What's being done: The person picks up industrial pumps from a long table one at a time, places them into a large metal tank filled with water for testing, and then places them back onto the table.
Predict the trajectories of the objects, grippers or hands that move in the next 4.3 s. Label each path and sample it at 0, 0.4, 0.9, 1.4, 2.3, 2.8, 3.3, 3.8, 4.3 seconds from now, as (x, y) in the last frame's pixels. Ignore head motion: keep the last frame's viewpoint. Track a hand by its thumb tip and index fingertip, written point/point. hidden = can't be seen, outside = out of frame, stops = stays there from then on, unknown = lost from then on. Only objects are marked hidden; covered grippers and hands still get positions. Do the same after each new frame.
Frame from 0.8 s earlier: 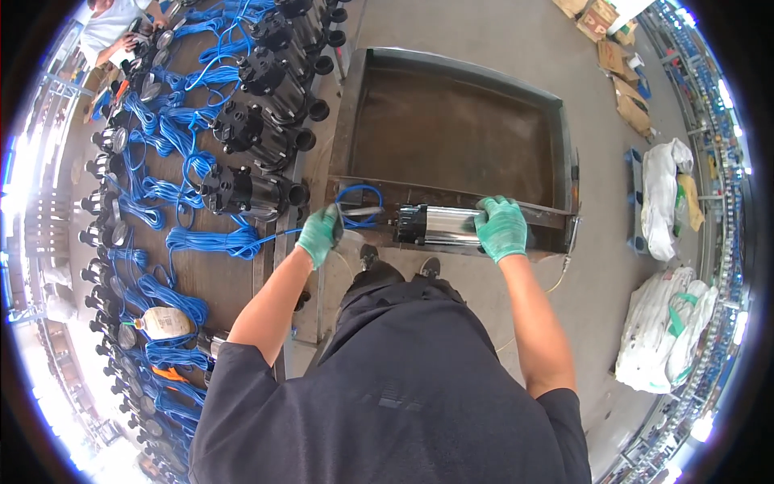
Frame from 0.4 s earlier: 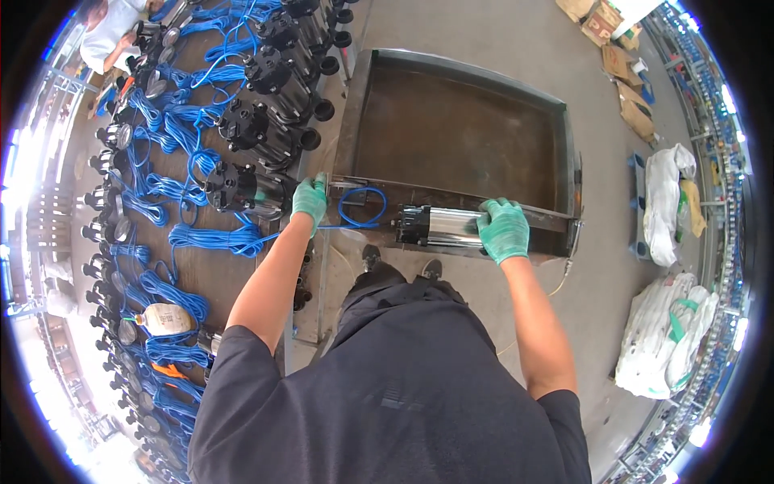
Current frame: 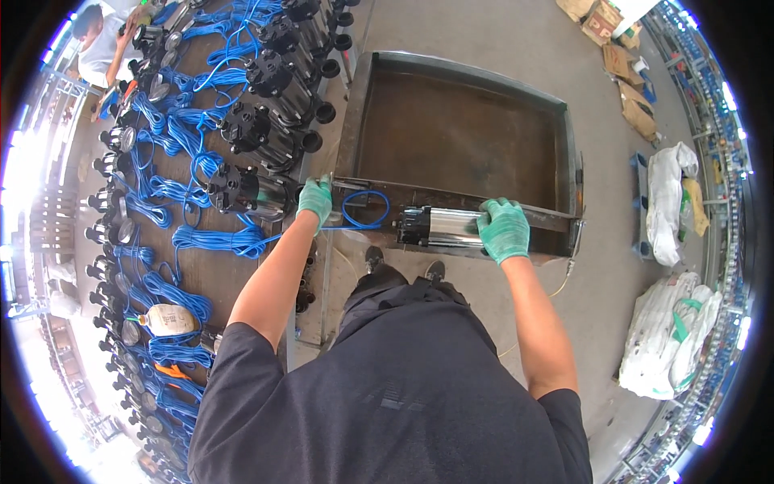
steel and black pump: (447, 227) (447, 228) (444, 228) (447, 226) (439, 220) (437, 219) (437, 218) (434, 222) (430, 220)
left hand: (325, 176)/(320, 182) (342, 198)/(328, 187) (367, 223)/(366, 199) (402, 245)/(404, 212) (398, 239)/(395, 209) (394, 237)/(395, 208) (394, 237)/(393, 206) (389, 239)/(392, 208) (355, 199)/(354, 191)
right hand: (484, 216)/(486, 208) (484, 217)/(485, 209) (487, 207)/(488, 202) (504, 247)/(506, 241) (503, 228)/(497, 223) (493, 238)/(489, 226) (498, 228)/(488, 221) (504, 228)/(499, 219) (567, 245)/(570, 240)

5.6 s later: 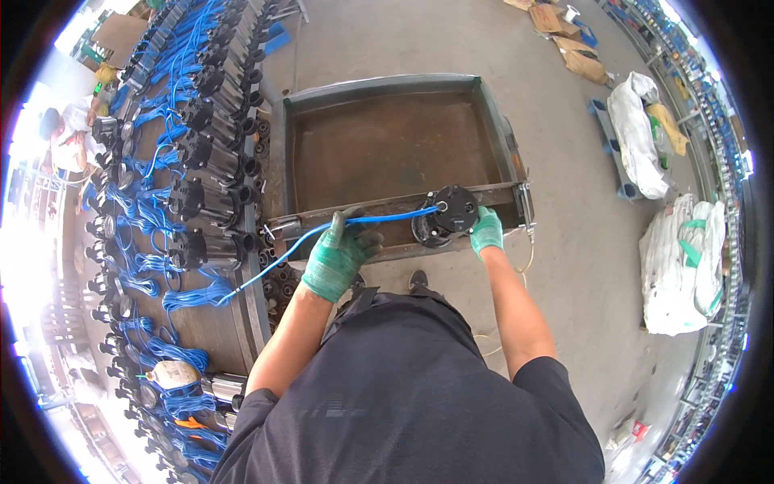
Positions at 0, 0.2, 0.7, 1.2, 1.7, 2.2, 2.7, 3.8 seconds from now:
steel and black pump: (447, 215) (450, 215) (374, 234) (451, 214) (481, 200) (408, 222) (403, 226) (240, 334)
coiled blue power cable: (198, 295) (197, 295) (200, 295) (192, 299) (174, 309) (201, 294) (213, 288) (148, 357)
left hand: (335, 214)/(362, 211) (325, 212)/(352, 216) (261, 236)/(277, 232) (314, 213)/(345, 203) (339, 219)/(362, 212) (231, 306)/(234, 308) (219, 280)/(216, 299) (140, 363)/(128, 378)
right hand: (476, 216)/(475, 210) (476, 217)/(475, 210) (412, 219)/(420, 207) (475, 221)/(472, 209) (487, 203)/(485, 190) (453, 211)/(439, 186) (452, 210)/(436, 194) (241, 343)/(242, 336)

